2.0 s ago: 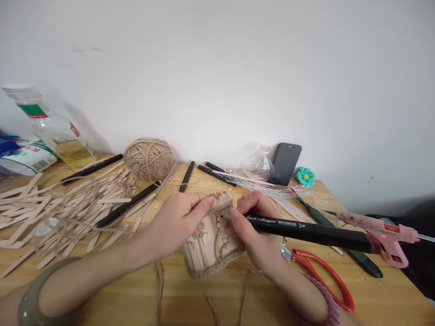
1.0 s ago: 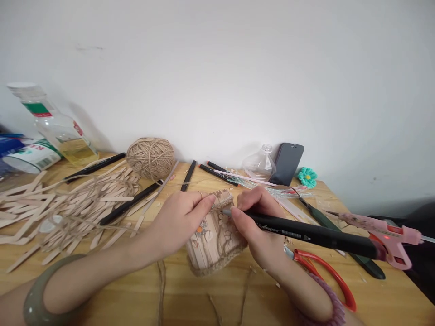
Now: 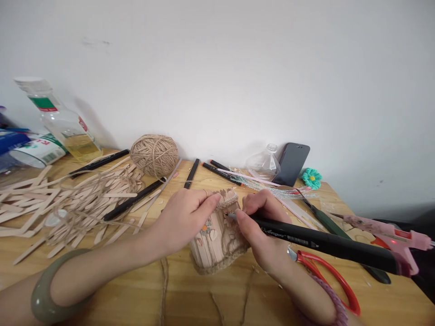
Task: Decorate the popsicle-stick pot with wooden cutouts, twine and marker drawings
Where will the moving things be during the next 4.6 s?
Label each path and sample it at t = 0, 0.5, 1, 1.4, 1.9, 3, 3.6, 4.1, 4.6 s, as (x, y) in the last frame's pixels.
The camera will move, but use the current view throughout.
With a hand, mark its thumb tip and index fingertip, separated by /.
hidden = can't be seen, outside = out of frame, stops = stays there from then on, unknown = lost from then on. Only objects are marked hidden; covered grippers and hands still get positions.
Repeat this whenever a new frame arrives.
popsicle-stick pot with twine trim: (218, 234) (218, 234) (218, 234) (219, 232) (235, 204) (234, 219) stops
black marker with dark red end: (317, 242) (317, 242) (318, 243) (327, 245) (345, 253) (332, 274) (336, 273) (332, 274) (330, 273)
left hand: (221, 194)/(204, 217) (221, 195)/(204, 217) (221, 195)/(201, 216) (220, 192)/(203, 216) (218, 189)/(218, 183) (225, 202)/(224, 195) (222, 202)/(219, 191) (218, 200)/(214, 192) (220, 201)/(217, 193)
right hand: (235, 209)/(250, 220) (234, 211)/(249, 222) (236, 212)/(251, 224) (246, 207)/(259, 222) (257, 202)/(267, 206) (257, 216)/(273, 236) (257, 217)/(275, 235) (259, 217)/(277, 239) (256, 216)/(273, 237)

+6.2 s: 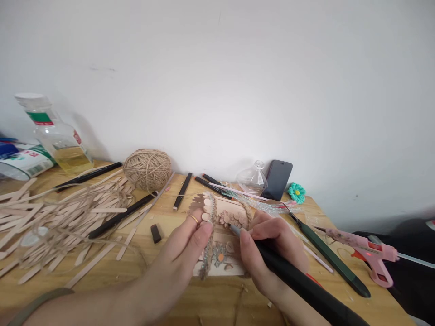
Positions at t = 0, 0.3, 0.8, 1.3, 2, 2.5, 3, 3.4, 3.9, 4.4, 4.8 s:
popsicle-stick pot with twine trim: hidden (224, 236) (225, 236) (221, 258) (218, 263) stops
black marker with dark red end: (298, 282) (299, 283) (325, 276) (341, 269) (334, 285) (337, 284) (337, 285) (343, 286) (343, 284) (346, 288) (346, 291)
right hand: (241, 231)/(258, 252) (242, 232)/(258, 254) (251, 227)/(266, 242) (252, 230)/(272, 248) (244, 235)/(265, 258) (247, 235)/(268, 257) (245, 235)/(266, 257) (249, 235)/(269, 257) (246, 233)/(264, 254) (250, 239)/(272, 261) (247, 241)/(269, 261)

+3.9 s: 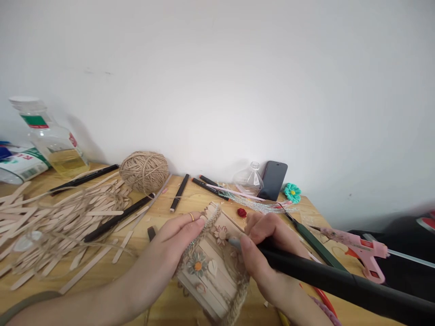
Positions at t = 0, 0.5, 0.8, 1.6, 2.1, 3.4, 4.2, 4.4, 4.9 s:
black marker with dark red end: (329, 278) (332, 281) (332, 284) (337, 288) (338, 288) (342, 284) (341, 280) stops
left hand: (205, 214)/(209, 218) (203, 216)/(205, 217) (203, 216)/(204, 217) (205, 218)/(206, 222) (205, 218)/(206, 222) (204, 219)/(206, 219) (204, 219)/(205, 220) (205, 219)/(205, 220) (202, 223)/(202, 220)
right hand: (240, 232)/(257, 252) (244, 238)/(264, 258) (241, 239)/(261, 259) (244, 239)/(265, 258) (248, 238)/(272, 260) (246, 235)/(267, 257) (244, 232)/(264, 254) (247, 231)/(266, 253) (249, 231)/(268, 252)

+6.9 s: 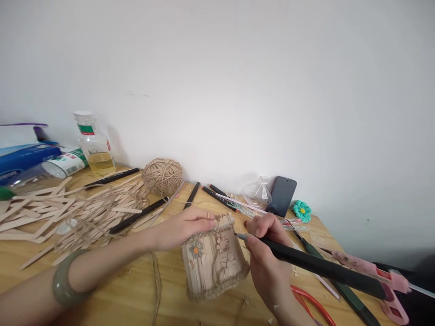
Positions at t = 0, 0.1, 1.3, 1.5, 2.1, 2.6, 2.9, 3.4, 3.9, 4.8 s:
black marker with dark red end: (316, 264) (314, 265) (289, 257) (287, 257) (286, 256) (286, 254) (286, 255) (286, 255) stops
left hand: (220, 222)/(220, 238) (219, 222)/(217, 235) (217, 223)/(210, 236) (217, 224)/(210, 236) (218, 225)/(206, 236) (219, 225)/(207, 238) (219, 225)/(209, 238) (218, 224)/(208, 238) stops
right hand: (248, 232)/(260, 241) (247, 235)/(259, 243) (233, 237)/(243, 249) (231, 238)/(241, 249) (232, 238)/(241, 249) (231, 237)/(240, 249) (230, 236)/(240, 248) (232, 236)/(240, 247) stops

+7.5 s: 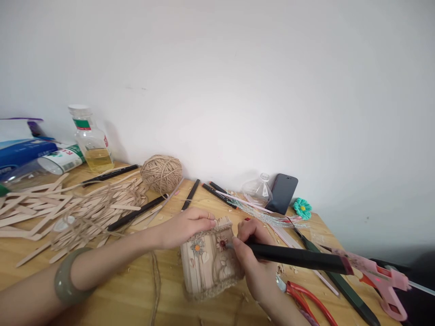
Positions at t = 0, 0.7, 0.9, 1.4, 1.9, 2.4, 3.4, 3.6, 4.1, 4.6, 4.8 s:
popsicle-stick pot with twine trim: (211, 258) (210, 259) (210, 258) (210, 259) (210, 259) (210, 258) (211, 258) (210, 258) (210, 243) (209, 230) (211, 233)
black marker with dark red end: (292, 256) (289, 257) (290, 258) (293, 258) (293, 261) (293, 264) (295, 262) (296, 263) (333, 263) (392, 275) outside
left hand: (218, 222)/(213, 236) (219, 222)/(206, 232) (219, 222)/(206, 233) (219, 221)/(211, 234) (219, 222)/(212, 235) (218, 223)/(209, 235) (219, 221)/(212, 236) (218, 221)/(212, 235) (218, 216)/(213, 232) (220, 219)/(209, 224) (221, 227)/(207, 229)
right hand: (234, 234)/(242, 248) (230, 236)/(240, 249) (231, 236)/(241, 249) (235, 233)/(244, 247) (234, 235)/(242, 249) (231, 238)/(242, 252) (234, 234)/(243, 249) (235, 235)/(244, 250) (262, 225)/(266, 241) (308, 219)/(310, 242) (328, 245)/(327, 269)

